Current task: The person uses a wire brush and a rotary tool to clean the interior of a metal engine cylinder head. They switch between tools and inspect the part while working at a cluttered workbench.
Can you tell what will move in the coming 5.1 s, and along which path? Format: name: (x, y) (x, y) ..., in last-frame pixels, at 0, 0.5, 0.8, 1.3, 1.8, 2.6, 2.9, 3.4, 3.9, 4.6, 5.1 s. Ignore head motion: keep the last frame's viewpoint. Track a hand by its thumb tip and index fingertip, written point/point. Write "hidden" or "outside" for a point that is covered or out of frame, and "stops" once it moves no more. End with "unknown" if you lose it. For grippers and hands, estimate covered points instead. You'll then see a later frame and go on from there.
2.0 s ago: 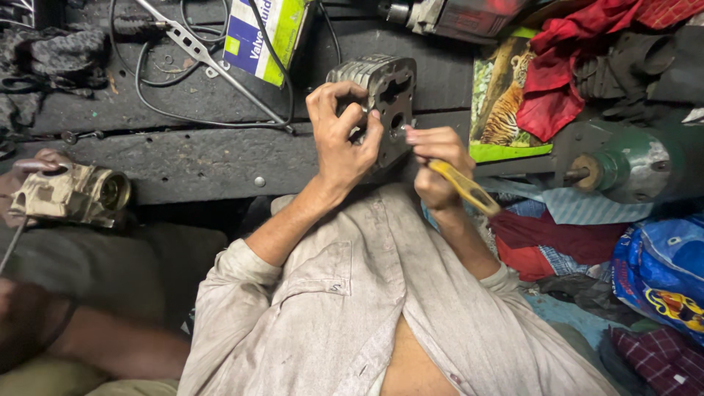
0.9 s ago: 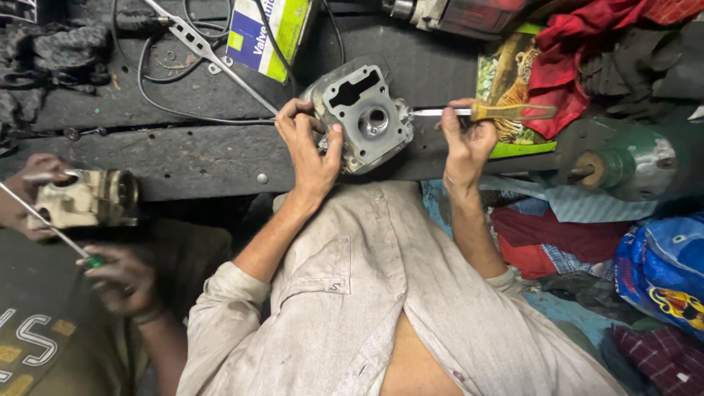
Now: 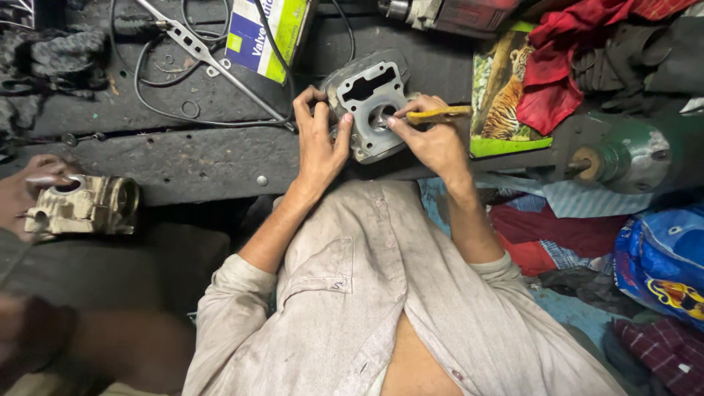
grey metal engine cylinder head: (368, 108) (370, 109) (377, 109) (378, 110) (382, 114) (392, 106) stops
yellow-handled scraper tool: (431, 113) (432, 114) (479, 92) (497, 77) (577, 79) (431, 154) (435, 156) (440, 156) (445, 151) (444, 147) (444, 141)
left hand: (348, 116)/(332, 110) (351, 116)/(334, 108) (351, 115)/(334, 108) (345, 111)/(333, 104) (354, 90)/(344, 91) (380, 71)/(368, 50) (374, 71)/(366, 43) (371, 70)/(365, 50) stops
right hand: (390, 122)/(401, 116) (393, 113)/(404, 110) (437, 92)/(447, 85) (479, 70)/(472, 75) (586, 114)/(599, 90) (420, 156)/(427, 147) (422, 157)/(424, 147) (428, 156)/(429, 152) (434, 149)/(437, 141) (429, 144)/(433, 134) (423, 137)/(424, 127)

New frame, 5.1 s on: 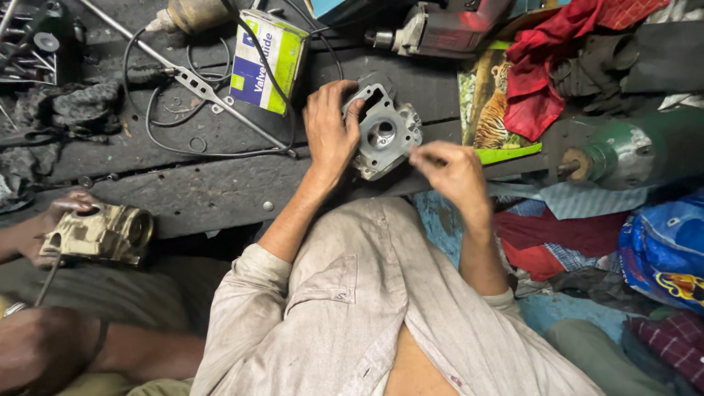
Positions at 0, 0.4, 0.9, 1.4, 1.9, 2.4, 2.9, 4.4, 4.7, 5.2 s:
grey metal engine cylinder head: (381, 128) (376, 126) (373, 125) (379, 132) (380, 139) (386, 133) (388, 137) (376, 123) (378, 122) (363, 139)
yellow-handled scraper tool: (433, 160) (419, 146) (412, 143) (443, 108) (437, 98) stops
dark grey corded drill with red trigger: hidden hidden hidden hidden hidden outside outside outside outside (380, 118)
left hand: (359, 102)/(351, 84) (350, 97)/(349, 83) (357, 122)/(356, 83) (349, 113)/(351, 82) (352, 103)/(354, 86) (365, 99)/(357, 82) (366, 100)/(361, 83) outside outside (335, 165)/(313, 169)
right hand: (414, 157)/(414, 148) (398, 143)/(399, 131) (388, 141)/(392, 131) (435, 114)/(441, 103) (425, 109)/(427, 91) (409, 116)/(406, 98) (411, 117)/(410, 99) (398, 127)/(408, 98) (404, 123)/(413, 96) (433, 75)/(440, 35)

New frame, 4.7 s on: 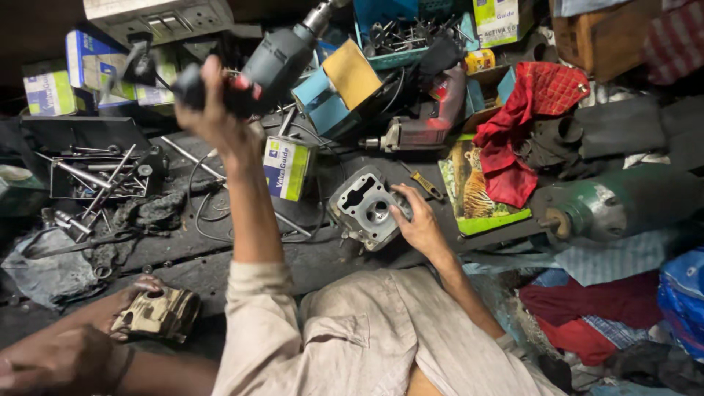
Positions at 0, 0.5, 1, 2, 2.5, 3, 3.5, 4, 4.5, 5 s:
grey metal engine cylinder head: (367, 209) (355, 223) stops
dark grey corded drill with red trigger: (267, 68) (355, 199) (348, 144) (255, 253) (268, 273) (279, 259) (298, 230) (291, 226) (275, 232) (278, 232)
round wire brush attachment: (380, 44) (445, 105) (361, 162) (238, 244) (234, 291) (246, 252) (269, 215) (265, 212) (250, 205) (242, 210)
small metal chuck key: hidden hidden hidden hidden hidden hidden hidden hidden (300, 148) (271, 192)
left hand: (210, 68)/(202, 73) (325, 234)/(309, 238) (334, 234)/(342, 209) (255, 249)/(222, 228) (260, 262)/(256, 266) (272, 239)/(269, 241) (296, 206)/(292, 214) (291, 202)/(288, 210) (258, 217)/(253, 198) (257, 221)/(254, 203)
right hand: (391, 209)/(393, 187) (389, 167)/(394, 143) (362, 102)/(344, 84) (300, 270)/(282, 239) (314, 280)/(312, 255) (315, 276)/(313, 257) (277, 115)/(279, 114) (279, 115)/(281, 117) (294, 144)/(292, 134) (269, 193)/(265, 171)

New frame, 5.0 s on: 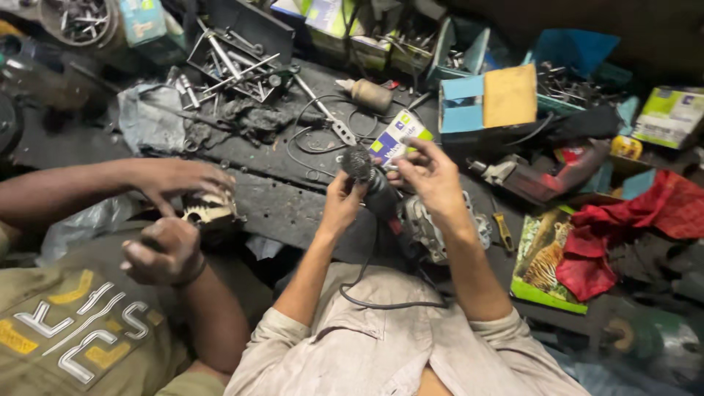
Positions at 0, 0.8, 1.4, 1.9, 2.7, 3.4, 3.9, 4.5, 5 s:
dark grey corded drill with red trigger: (381, 198) (381, 195) (388, 200) (389, 200) (388, 204) (388, 210) stops
round wire brush attachment: (356, 162) (369, 159) (381, 160) (382, 162) (380, 165) (372, 171) (376, 169) stops
small metal chuck key: (400, 161) (394, 157) (390, 136) hidden hidden hidden hidden hidden hidden
left hand: (367, 178)/(370, 161) (376, 178)/(371, 157) (375, 184)/(377, 158) (386, 182)/(376, 162) (391, 183)/(375, 162) (385, 187)/(384, 166) (388, 183)/(373, 160) (389, 187)/(375, 165) (389, 186)/(379, 167)
right hand: (401, 162)/(404, 140) (394, 162)/(389, 144) (384, 133)/(387, 137) (402, 123)/(395, 150) (400, 122)/(391, 147) (409, 139)/(397, 165) (410, 145)/(401, 157) (375, 139)/(394, 160) (383, 125)/(391, 152)

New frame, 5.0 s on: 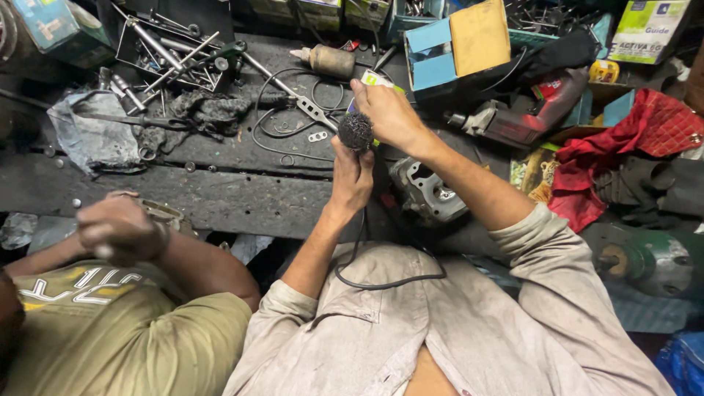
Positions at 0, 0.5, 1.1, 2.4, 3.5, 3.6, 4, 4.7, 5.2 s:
round wire brush attachment: (355, 131) (355, 130) (357, 131) (355, 132) (355, 133) (354, 135) (355, 132) (355, 125) (298, 70)
small metal chuck key: hidden hidden hidden hidden (380, 124) (392, 139) (402, 125) (393, 131) (386, 136)
left hand: (369, 148)/(355, 129) (369, 149)/(359, 129) (371, 149)/(361, 131) (370, 151)/(354, 134) (349, 156)/(347, 128) (352, 154)/(347, 128) (367, 156)/(340, 126) (346, 151)/(338, 118) (302, 100)/(286, 68)
right hand: (352, 81)/(366, 110) (348, 87)/(363, 114) (358, 81)/(366, 108) (374, 80)/(376, 116) (387, 140)/(380, 123) (383, 150)/(382, 148) (412, 149)/(404, 144) (359, 169)/(370, 130) (348, 161)/(357, 134)

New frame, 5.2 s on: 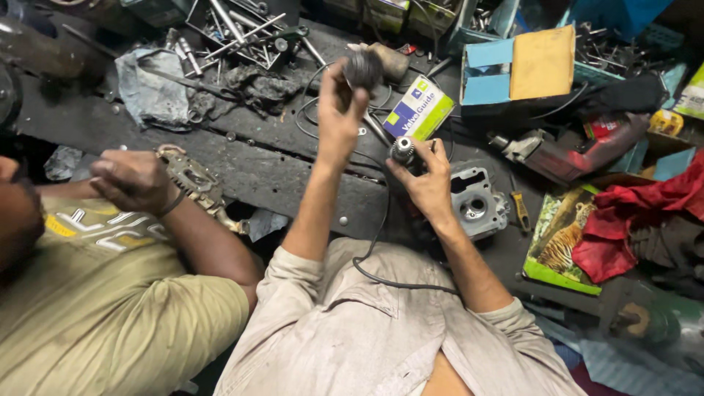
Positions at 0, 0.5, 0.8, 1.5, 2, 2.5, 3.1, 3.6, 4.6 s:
round wire brush attachment: (363, 69) (343, 48) stops
small metal chuck key: (432, 146) (437, 146) (437, 147) (438, 147) (438, 163) (438, 176) (432, 176) (433, 175) (454, 156)
narrow metal rotary bit: hidden hidden hidden (118, 31) (413, 114) (408, 131) (402, 135) (404, 136) (391, 137)
left hand: (362, 97)/(352, 65) (219, 31)/(217, 25) (163, 28)/(153, 18) (131, 30)/(114, 37) (413, 126)/(432, 124) (403, 142)/(418, 143) (401, 145)/(416, 147) (418, 153)/(419, 142) (420, 143)/(414, 150)
right hand: (390, 163)/(404, 140) (393, 164)/(409, 141) (392, 163)/(408, 140) (394, 167)/(407, 142) (399, 176)/(411, 148) (417, 205)/(426, 179) (416, 206)/(429, 180) (417, 209)/(428, 178) (455, 159)/(458, 148)

